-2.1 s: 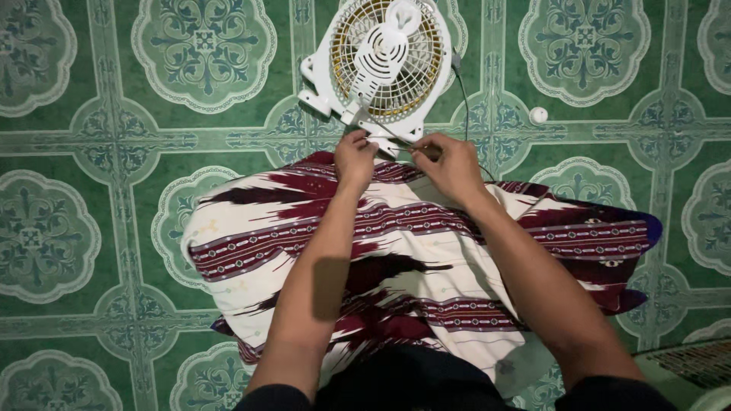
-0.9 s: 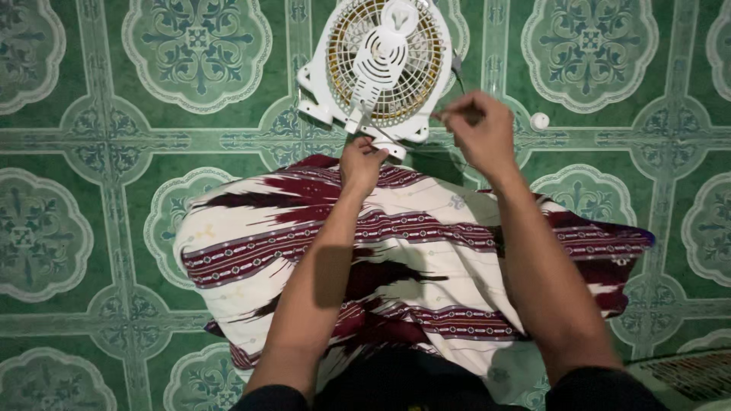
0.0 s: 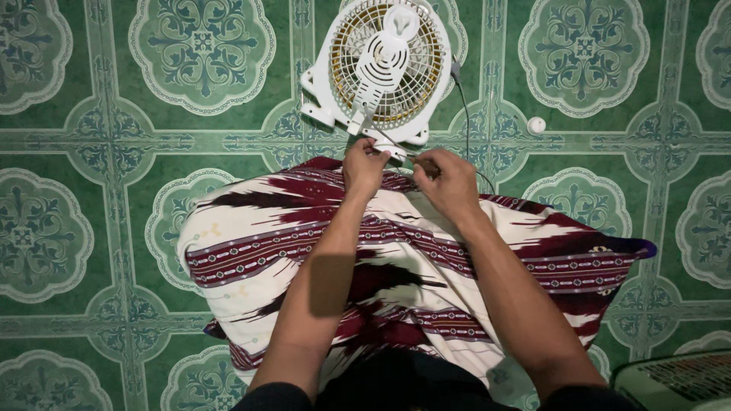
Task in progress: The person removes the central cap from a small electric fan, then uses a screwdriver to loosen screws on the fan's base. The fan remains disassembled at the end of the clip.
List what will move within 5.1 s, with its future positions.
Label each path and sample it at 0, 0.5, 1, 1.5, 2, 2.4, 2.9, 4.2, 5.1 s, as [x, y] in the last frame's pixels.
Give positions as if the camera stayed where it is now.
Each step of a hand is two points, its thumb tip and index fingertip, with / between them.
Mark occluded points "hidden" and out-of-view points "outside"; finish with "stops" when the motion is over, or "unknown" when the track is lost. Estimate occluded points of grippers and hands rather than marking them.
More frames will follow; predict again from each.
small white electric fan: [384, 65] [385, 65] [387, 58] [390, 55] [391, 55] [390, 53] stops
small screwdriver: [417, 162] [415, 161] [420, 148] [415, 136] hidden hidden hidden [428, 137] [427, 136]
left hand: [390, 151]/[374, 141] [395, 150]/[381, 141] [407, 140]/[393, 137] [410, 138]/[399, 135] [411, 139]/[393, 136] [410, 138]/[393, 135] [412, 151]/[413, 125] [419, 149]/[422, 135] [417, 145]/[427, 123]
right hand: [417, 168]/[419, 158] [416, 166]/[417, 157] [419, 156]/[422, 144] [412, 141]/[432, 134] [425, 148]/[428, 142] [429, 152]/[415, 140] [427, 144]/[421, 133] [415, 149]/[433, 134] [423, 142]/[425, 128]

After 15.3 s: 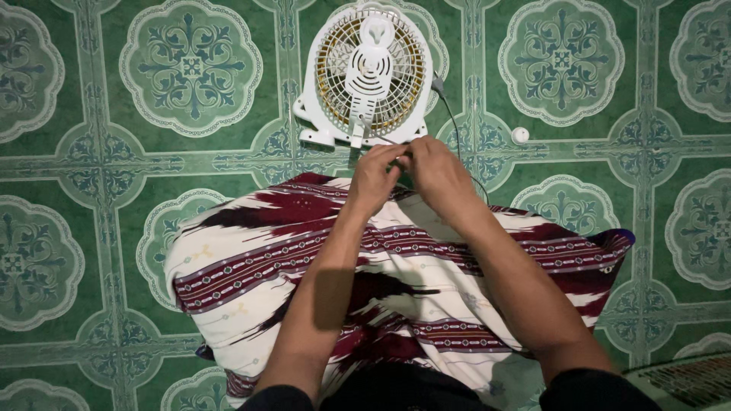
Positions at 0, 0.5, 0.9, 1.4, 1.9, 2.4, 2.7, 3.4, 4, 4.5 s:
right hand: [401, 161]/[413, 151] [401, 156]/[414, 151] [395, 167]/[412, 149] [407, 156]/[415, 147] [405, 162]/[402, 145] [399, 160]/[411, 151] [405, 160]/[402, 147] [416, 158]/[410, 148] [399, 161]/[409, 150] [398, 150]/[416, 151]

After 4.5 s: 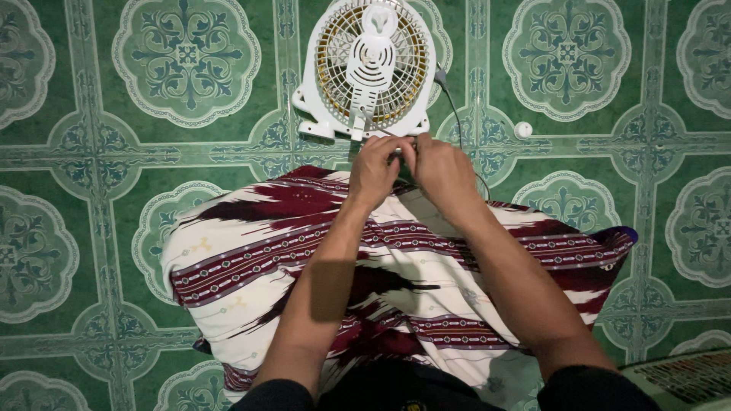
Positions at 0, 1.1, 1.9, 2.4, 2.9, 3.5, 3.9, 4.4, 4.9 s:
left hand: [396, 163]/[409, 142] [398, 163]/[402, 139] [386, 158]/[388, 144] [398, 157]/[398, 142] [396, 159]/[412, 146] [396, 158]/[409, 138] [401, 163]/[407, 131] [404, 161]/[413, 132] [410, 156]/[416, 138]
right hand: [402, 145]/[420, 146] [407, 158]/[411, 147] [411, 156]/[416, 147] [403, 154]/[417, 144] [402, 151]/[422, 144] [399, 163]/[420, 145] [404, 154]/[412, 141] [420, 154]/[424, 147] [414, 164]/[415, 151]

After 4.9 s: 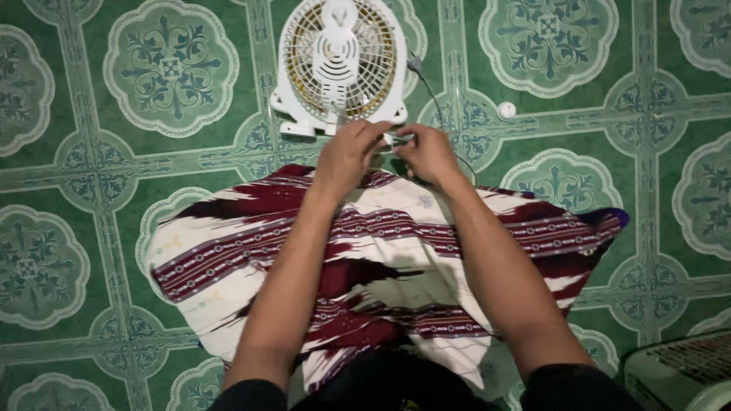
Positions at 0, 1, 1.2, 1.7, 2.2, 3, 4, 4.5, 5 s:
small screwdriver: [401, 139] [383, 137] [384, 138] [397, 134] hidden hidden hidden hidden hidden
left hand: [383, 144]/[387, 126] [393, 147]/[378, 137] [396, 150]/[382, 137] [391, 151]/[385, 137] [405, 141]/[378, 138] [397, 139]/[380, 137] [400, 139]/[381, 136] [407, 141]/[383, 125] [399, 142]/[382, 137]
right hand: [396, 153]/[398, 139] [385, 148]/[387, 138] [385, 148]/[387, 139] [398, 137]/[395, 120] [388, 146]/[386, 134] [392, 145]/[390, 134] [395, 148]/[388, 136] stops

